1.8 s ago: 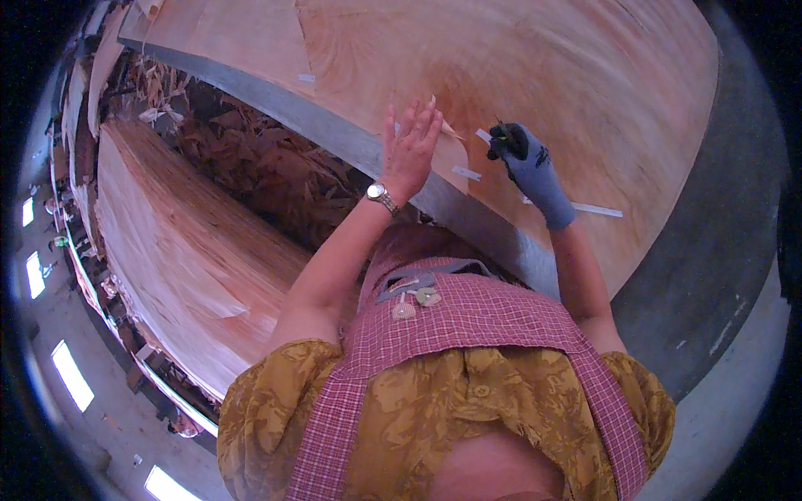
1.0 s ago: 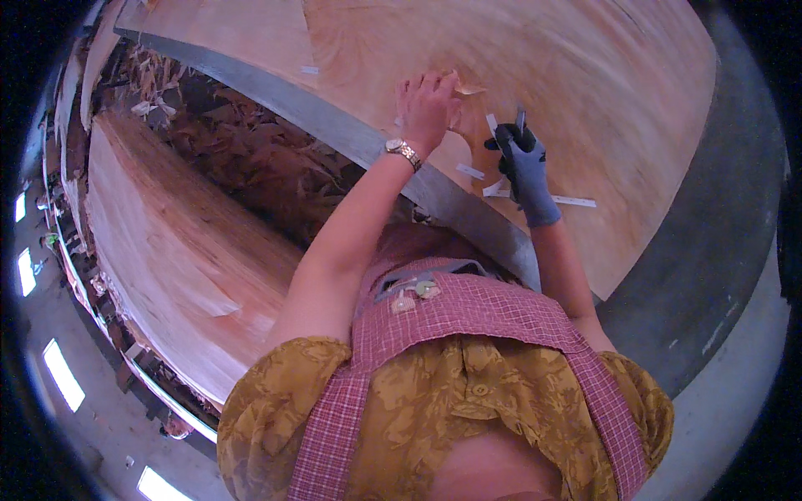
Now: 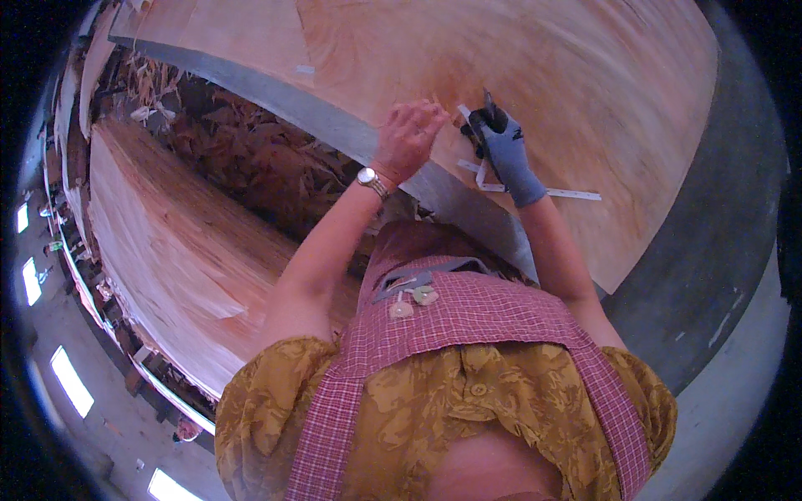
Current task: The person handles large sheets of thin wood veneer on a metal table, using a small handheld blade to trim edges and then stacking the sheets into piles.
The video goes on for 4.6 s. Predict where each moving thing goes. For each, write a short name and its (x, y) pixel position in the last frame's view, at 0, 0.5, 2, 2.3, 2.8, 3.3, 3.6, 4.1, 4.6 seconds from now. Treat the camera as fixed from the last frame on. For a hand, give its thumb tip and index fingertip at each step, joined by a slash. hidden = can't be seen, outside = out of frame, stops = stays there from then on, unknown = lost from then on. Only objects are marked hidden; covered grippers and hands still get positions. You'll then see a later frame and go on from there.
small handheld blade: (489, 104) (500, 104) (384, 14) (333, 16) outside outside outside outside outside
white perforated tape strip: (484, 183) (489, 185) (432, 89) (359, 83) (346, 16) (341, 10) (355, 18) outside outside
left hand: (434, 131)/(445, 116) (454, 134)/(446, 113) (427, 148)/(437, 118) (304, 63)/(291, 39) (312, 30)/(309, 8) outside outside outside outside
right hand: (475, 116)/(472, 119) (484, 117)/(480, 116) (385, 30)/(380, 30) (325, 34)/(325, 39) outside outside outside outside outside

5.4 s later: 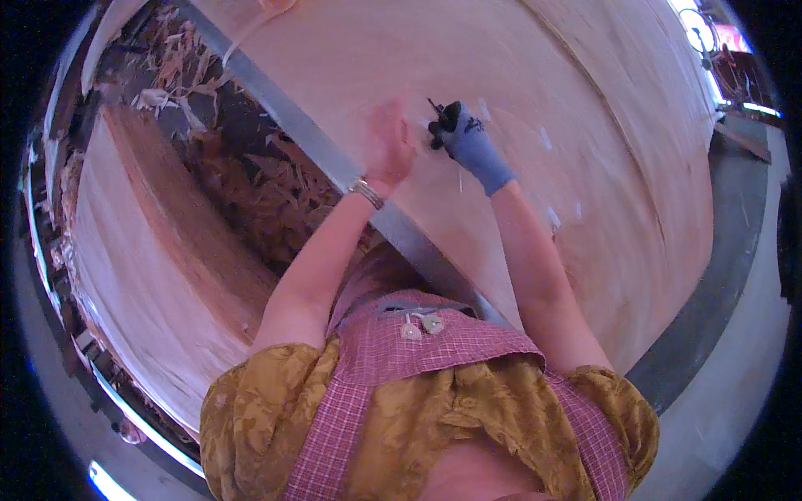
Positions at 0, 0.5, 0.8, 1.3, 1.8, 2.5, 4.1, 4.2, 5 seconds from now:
small handheld blade: (437, 110) (469, 160) (422, 166) (479, 98) (438, 224) (474, 199) (356, 155) (347, 149) outside
large veneer sheet with taped patch: (489, 100) (489, 100) (489, 100) (489, 100) (489, 100) (507, 111) (462, 91) stops
narrow veneer strip: hidden hidden hidden hidden hidden (387, 195) (243, 230) (237, 223) (162, 132)
left hand: (416, 126)/(410, 97) (420, 144)/(422, 120) (392, 195)/(391, 173) (409, 200)/(404, 175) (362, 180)/(359, 166) (395, 203)/(385, 200) (226, 231)/(224, 234) (221, 224)/(220, 226) (148, 142)/(146, 149)
right hand: (434, 126)/(445, 122) (454, 173)/(452, 171) (410, 181)/(413, 183) (465, 112)/(489, 105) (437, 238)/(451, 223) (463, 225)/(474, 222) (349, 175)/(358, 164) (338, 170)/(346, 159) outside

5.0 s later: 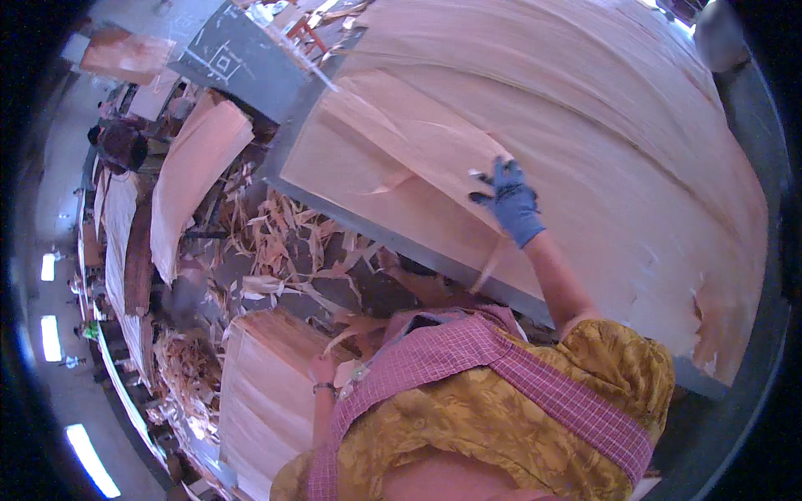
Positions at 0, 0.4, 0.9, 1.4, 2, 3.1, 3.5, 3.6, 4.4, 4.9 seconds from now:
small handheld blade: (477, 175) (452, 168) hidden hidden (345, 98) hidden hidden hidden hidden hidden
large thin veneer sheet: (576, 69) (576, 69) (576, 69) (576, 69) (576, 69) (576, 69) (514, 85) (516, 95) (545, 73) (550, 134)
curled veneer offcut: (432, 138) (393, 122) (474, 333) (385, 239) (285, 172) hidden hidden hidden hidden hidden
narrow veneer strip: (338, 339) (299, 248) (268, 149) hidden hidden hidden hidden hidden hidden hidden
long thin bamboo stick: (570, 115) (570, 115) (570, 115) (570, 115) (570, 115) (461, 20) (473, 18) (480, 28) (398, 28) hidden
left hand: (327, 354)/(324, 359) (286, 306)/(283, 306) (259, 158)/(262, 157) (249, 132)/(252, 131) (334, 45)/(332, 46) outside outside outside (424, 32)/(434, 32) (367, 112)/(376, 110)
right hand: (474, 198)/(495, 163) (455, 182)/(474, 152) (440, 350)/(447, 364) (401, 231)/(411, 243) (341, 97)/(348, 106) (347, 61)/(350, 70) (349, 65)/(354, 75) (347, 73)/(353, 81) (367, 52)/(372, 55) (353, 62)/(358, 66)

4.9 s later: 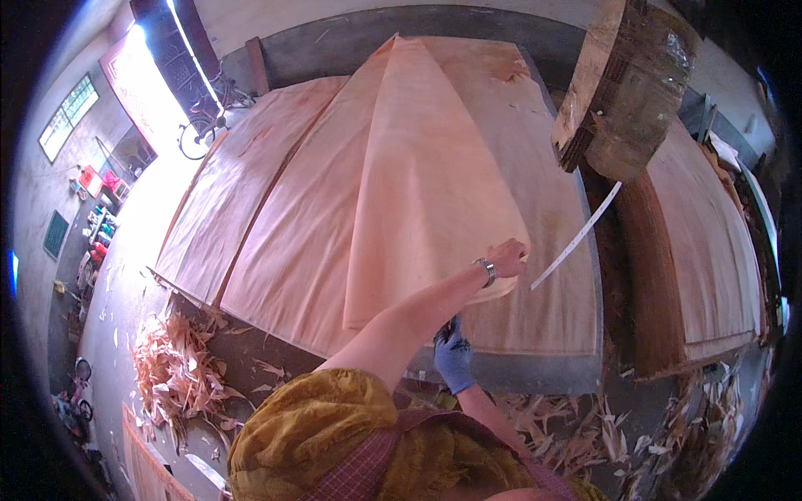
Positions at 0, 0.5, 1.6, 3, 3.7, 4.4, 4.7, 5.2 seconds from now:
small handheld blade: hidden hidden (488, 312) hidden (684, 240) (684, 155) (663, 103) (629, 45)
white perforated tape strip: (578, 238) (578, 238) (578, 238) (589, 279) (664, 304) (668, 167) (669, 100) (530, 48)
large thin veneer sheet: (426, 188) (445, 200) (457, 188) (346, 159) stops
long thin bamboo stick: hidden hidden (480, 297) (531, 378) stops
hanging tape dispenser: (627, 94) (627, 94) (627, 94) (599, 74) (604, 65) hidden hidden hidden
left hand: (518, 268)/(512, 262) (543, 285)/(537, 275) (467, 297)/(469, 292) (626, 173)/(623, 177) (609, 158)/(609, 122) (491, 181)/(500, 167) (543, 133)/(552, 132) (524, 84)/(528, 86)
right hand: (438, 331)/(452, 313) (457, 333)/(471, 317) (479, 314)/(486, 306) (603, 204)/(596, 203) (681, 257)/(676, 240) (672, 158)/(669, 152) (680, 101)/(678, 97) (612, 50)/(607, 46)

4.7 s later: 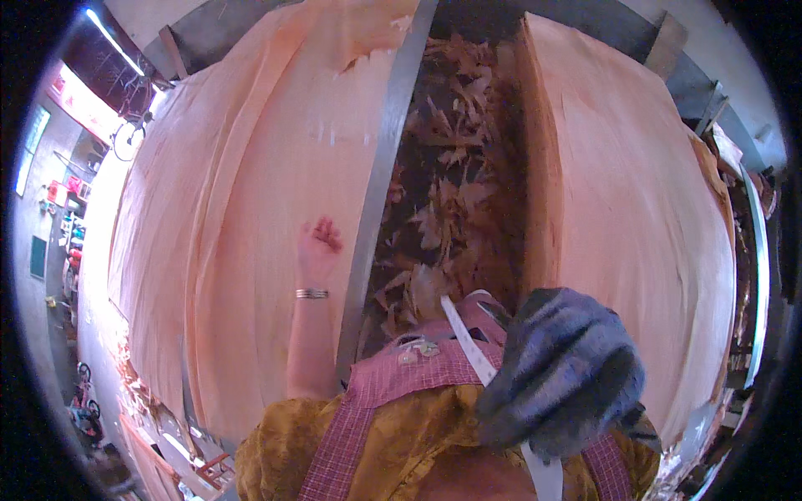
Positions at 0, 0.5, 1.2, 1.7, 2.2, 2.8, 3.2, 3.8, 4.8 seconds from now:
small handheld blade: (561, 234) outside (414, 18) hidden hidden outside hidden hidden (361, 14)
white perforated tape strip: (476, 357) (436, 21) stops
large veneer sheet with taped patch: (294, 200) (294, 200) (294, 200) (371, 54) (384, 48) stops
large thin veneer sheet: (226, 175) (226, 175) (226, 175) (226, 175) (226, 175) (320, 26) (311, 22) (312, 25) (319, 31)
left hand: (304, 222)/(321, 217) (334, 97)/(346, 95) (391, 37)/(377, 30) (405, 41)/(389, 35) (379, 38)/(366, 34) (327, 31)/(322, 29) (288, 30)/(284, 32) (341, 27)/(323, 25) (326, 27)/(323, 27)
right hand: (548, 385)/(529, 383) (493, 3)/outside (416, 17)/(414, 11) (433, 17)/(426, 11) (414, 4)/(409, 1) outside outside (356, 6)/(355, 4) (365, 12)/(356, 12)

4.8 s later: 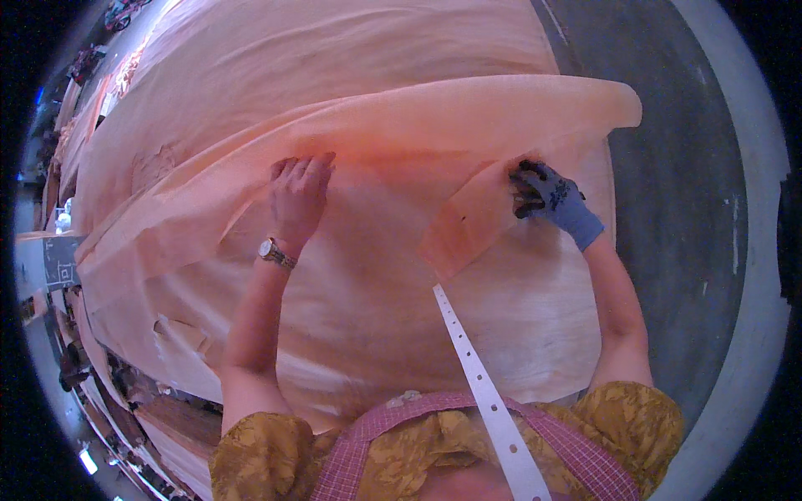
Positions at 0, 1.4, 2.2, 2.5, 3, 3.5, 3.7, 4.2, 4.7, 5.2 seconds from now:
small handheld blade: (518, 189) hidden hidden hidden hidden (536, 239) (556, 163) (495, 23) (447, 106) (448, 126)
large veneer sheet with taped patch: (376, 294) (376, 294) (344, 312) (342, 321) (358, 342) (346, 347) stops
large thin veneer sheet: (363, 125) (332, 88) (295, 128) (295, 128) (295, 128) (314, 190) (309, 186) (328, 139) (343, 152) (369, 158)
left hand: (328, 166)/(330, 155) (281, 18)/(274, 20) (319, 292)/(295, 263) (321, 301)/(290, 273) (325, 367)/(300, 339) (241, 254)/(232, 240) (208, 211)/(205, 208) (211, 90)/(209, 89) (231, 101)/(227, 98) (350, 141)/(346, 121)
right hand: (526, 200)/(526, 171) (498, 125)/(502, 111) (569, 325)/(585, 307) (557, 336)/(576, 316) (544, 408)/(556, 391) (538, 239)/(537, 220) (560, 167)/(557, 157) (504, 22)/(507, 19) (461, 92)/(448, 62) (461, 123)/(451, 97)

